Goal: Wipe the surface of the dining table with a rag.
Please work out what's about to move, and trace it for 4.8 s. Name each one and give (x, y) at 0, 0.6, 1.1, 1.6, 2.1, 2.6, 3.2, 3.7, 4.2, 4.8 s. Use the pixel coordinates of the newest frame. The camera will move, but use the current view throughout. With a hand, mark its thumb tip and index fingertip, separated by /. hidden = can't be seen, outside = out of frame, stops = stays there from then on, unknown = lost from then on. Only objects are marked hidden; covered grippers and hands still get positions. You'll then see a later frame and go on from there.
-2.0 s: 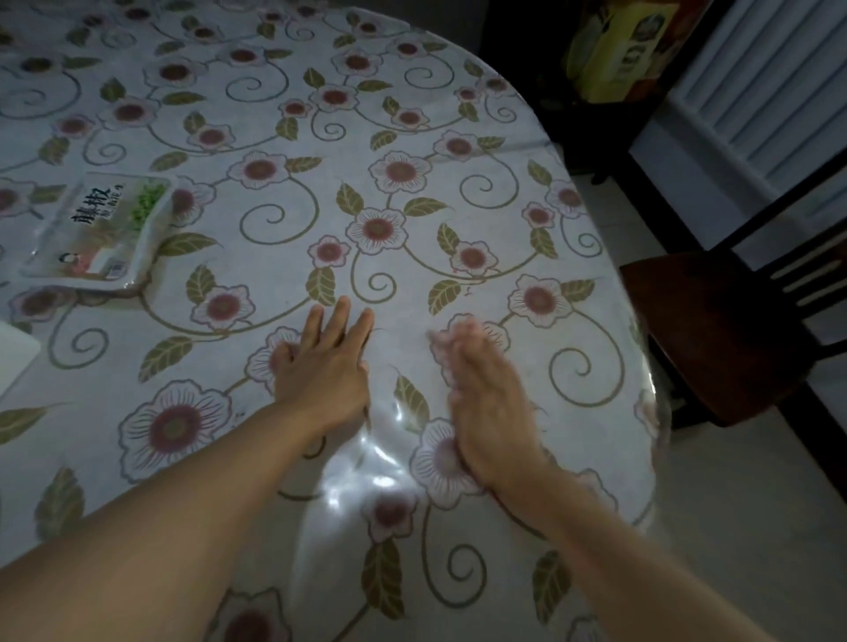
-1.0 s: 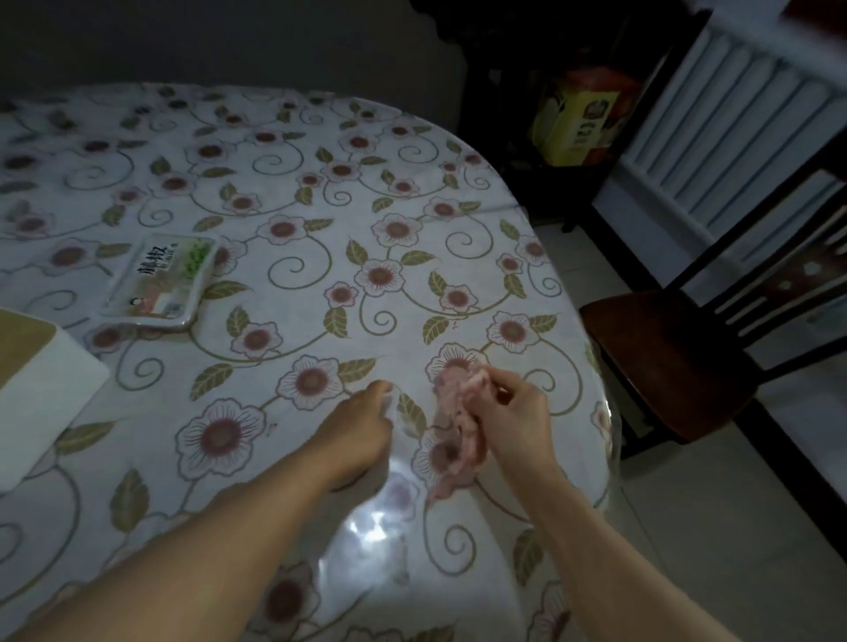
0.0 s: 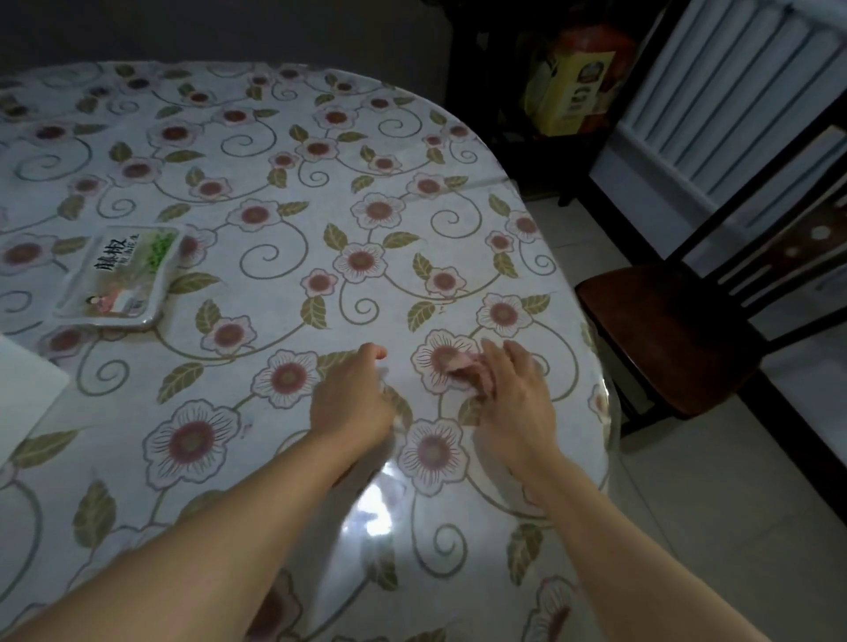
pink rag: (471, 372) (420, 355) (407, 390) (408, 483) (436, 526) (446, 560) (330, 596) (271, 489) (278, 348) (251, 272)
left hand: (379, 390)/(382, 347) (353, 385)/(352, 339) (351, 384)/(353, 340) (336, 440)/(338, 388) (298, 535)/(295, 469) (282, 559)/(285, 488) (228, 581)/(246, 494) (186, 506)/(199, 431) (172, 422)/(171, 364) (166, 386)/(165, 335)
right hand: (490, 394)/(489, 339) (425, 407)/(404, 353) (407, 450)/(393, 389) (405, 531)/(387, 483) (442, 586)/(429, 519) (454, 625)/(433, 565) outside/(299, 623) (293, 530)/(263, 489) (292, 387)/(277, 353) (259, 310)/(247, 268)

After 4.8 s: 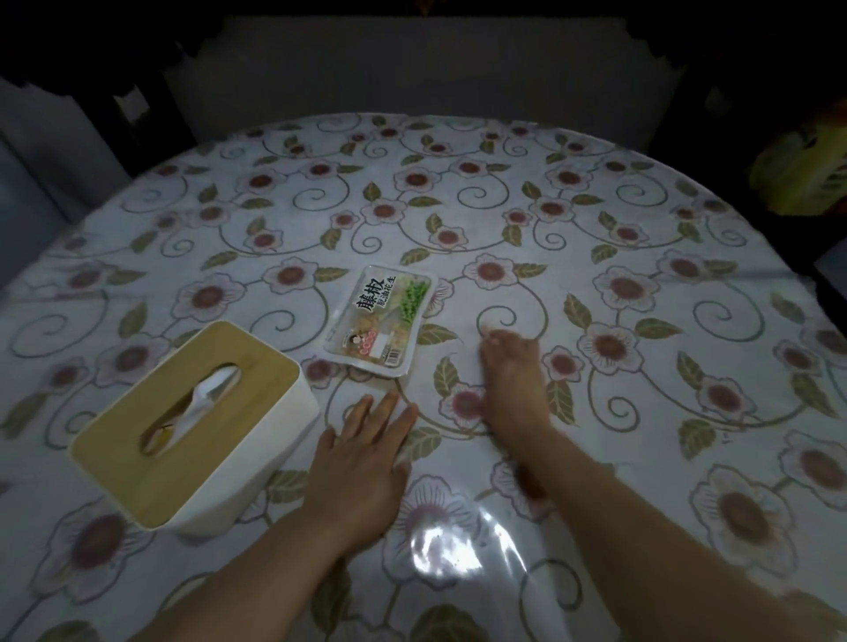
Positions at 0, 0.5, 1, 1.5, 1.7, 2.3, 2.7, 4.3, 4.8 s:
pink rag: (494, 335) (455, 487) (407, 439) (417, 403) (469, 389) (482, 371) (475, 362) (393, 594) outside
white tissue box with wooden lid: (199, 424) (199, 424) (202, 420) (211, 422) (215, 418) (315, 315) (339, 303) (360, 307) (360, 307)
plastic food package with green label: (381, 319) (381, 319) (381, 319) (411, 312) (460, 300) (473, 301) stops
left hand: (406, 449)/(412, 390) (339, 471)/(363, 400) (270, 446)/(195, 327) (273, 440)/(201, 328) (276, 432)/(203, 324) (382, 308)/(303, 247) (402, 286)/(315, 242) (126, 593)/(147, 498) outside
right hand: (492, 378)/(489, 329) (451, 459)/(463, 465) (401, 355)/(413, 395) (427, 358)/(423, 365) (481, 352)/(476, 359) (482, 320)/(504, 314) (460, 363)/(494, 318) (403, 551)/(426, 518) outside/(228, 636)

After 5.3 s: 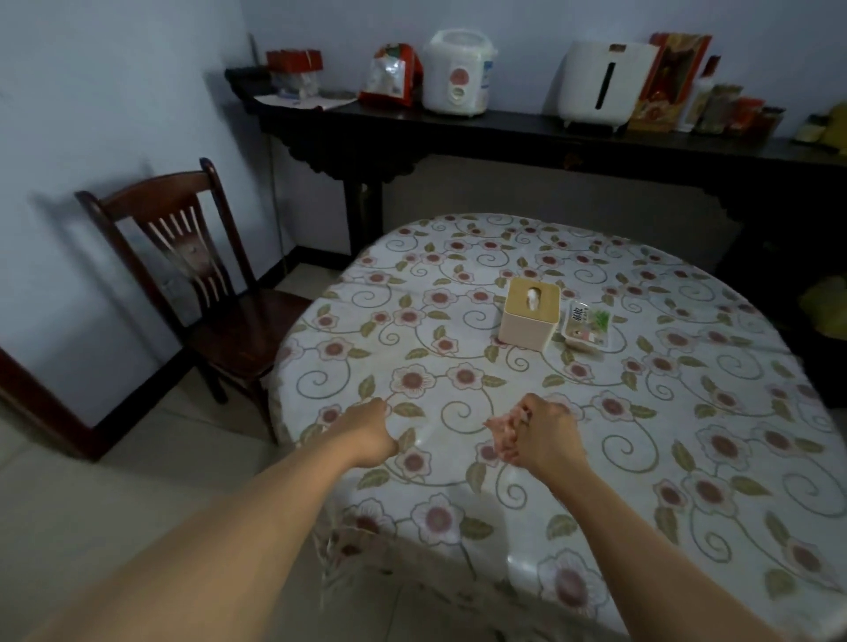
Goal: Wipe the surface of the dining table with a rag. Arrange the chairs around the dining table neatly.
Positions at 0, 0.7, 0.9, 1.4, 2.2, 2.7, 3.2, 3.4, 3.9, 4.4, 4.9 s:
pink rag: (508, 434) outside outside hidden hidden hidden hidden hidden hidden hidden hidden
left hand: (399, 440)/(385, 406) outside/(340, 605) outside unknown
right hand: (514, 420)/(520, 420) outside outside outside unknown

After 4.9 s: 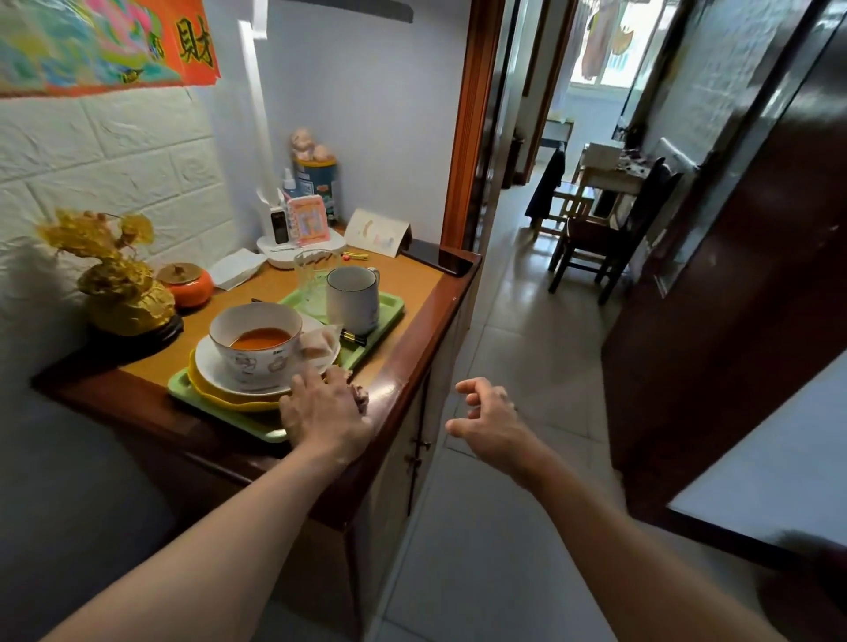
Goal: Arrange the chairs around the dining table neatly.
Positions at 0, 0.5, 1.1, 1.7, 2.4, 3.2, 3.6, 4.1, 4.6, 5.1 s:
pink rag: (352, 397) (335, 409) hidden hidden hidden hidden hidden hidden hidden hidden
left hand: (372, 405)/(335, 370) (489, 405)/(467, 334) outside outside unknown
right hand: (448, 421)/(453, 383) (528, 425)/(545, 378) outside outside unknown

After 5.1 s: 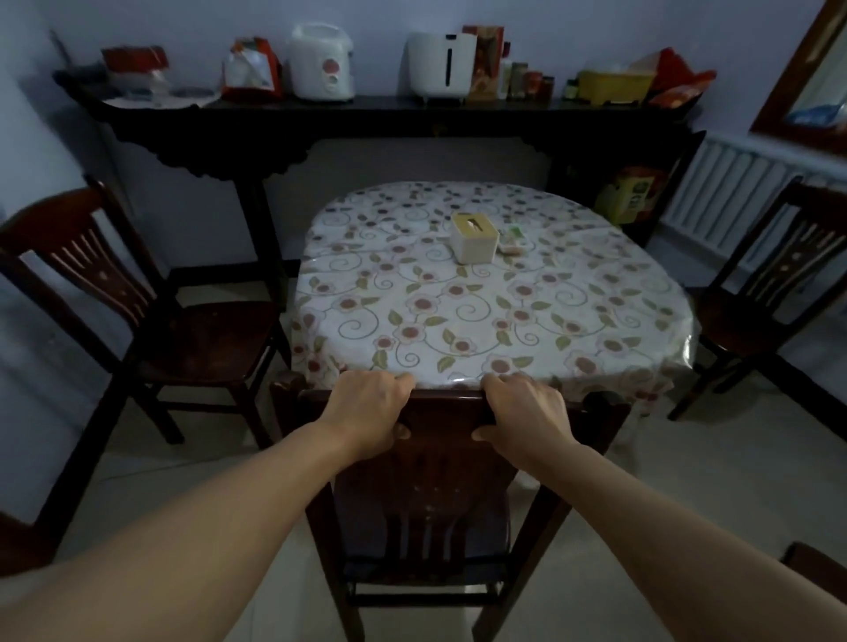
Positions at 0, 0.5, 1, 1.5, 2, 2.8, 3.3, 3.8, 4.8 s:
dark wooden chair: (430, 490) (439, 429) (449, 432) (452, 443) (447, 432) (441, 438) stops
left hand: (410, 417)/(403, 387) (441, 346)/(430, 319) (452, 350)/(443, 330) (435, 409)/(441, 374) (436, 358)/(446, 341) (455, 368)/(446, 336) (431, 350)/(410, 292) (318, 339)/(294, 281) (33, 255)/(24, 208)
right hand: (468, 421)/(482, 390) (482, 332)/(480, 304) (498, 375)/(500, 343) (513, 366)/(500, 348) (518, 351)/(507, 342) (512, 355)/(499, 323) (482, 336)/(466, 291) (370, 318)/(355, 273) (79, 245)/(87, 207)

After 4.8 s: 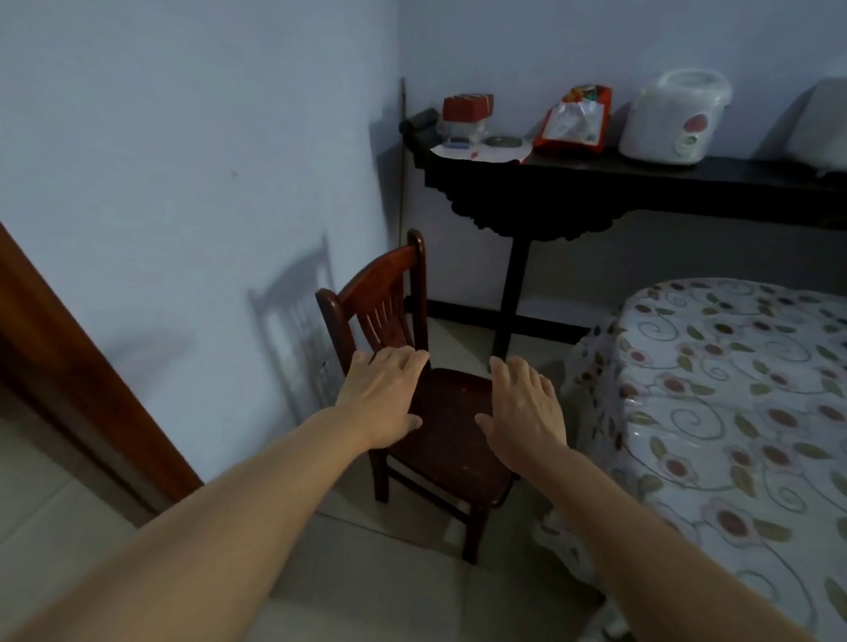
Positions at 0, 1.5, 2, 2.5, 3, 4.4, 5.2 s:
reddish wooden chair with stickers: (423, 397) (411, 376) (443, 381) (495, 417) (541, 442) (536, 438) (551, 430)
left hand: (425, 415)/(428, 341) (374, 267)/(398, 259) (410, 265)/(424, 265) (489, 283)/(510, 273) (546, 300)/(573, 291) (519, 309)/(539, 304) (522, 300)/(544, 295)
right hand: (473, 409)/(493, 353) (347, 286)/(383, 269) (383, 287)/(401, 276) (492, 299)/(504, 285) (558, 329)/(591, 317) (533, 353)/(543, 344) (528, 355)/(543, 338)

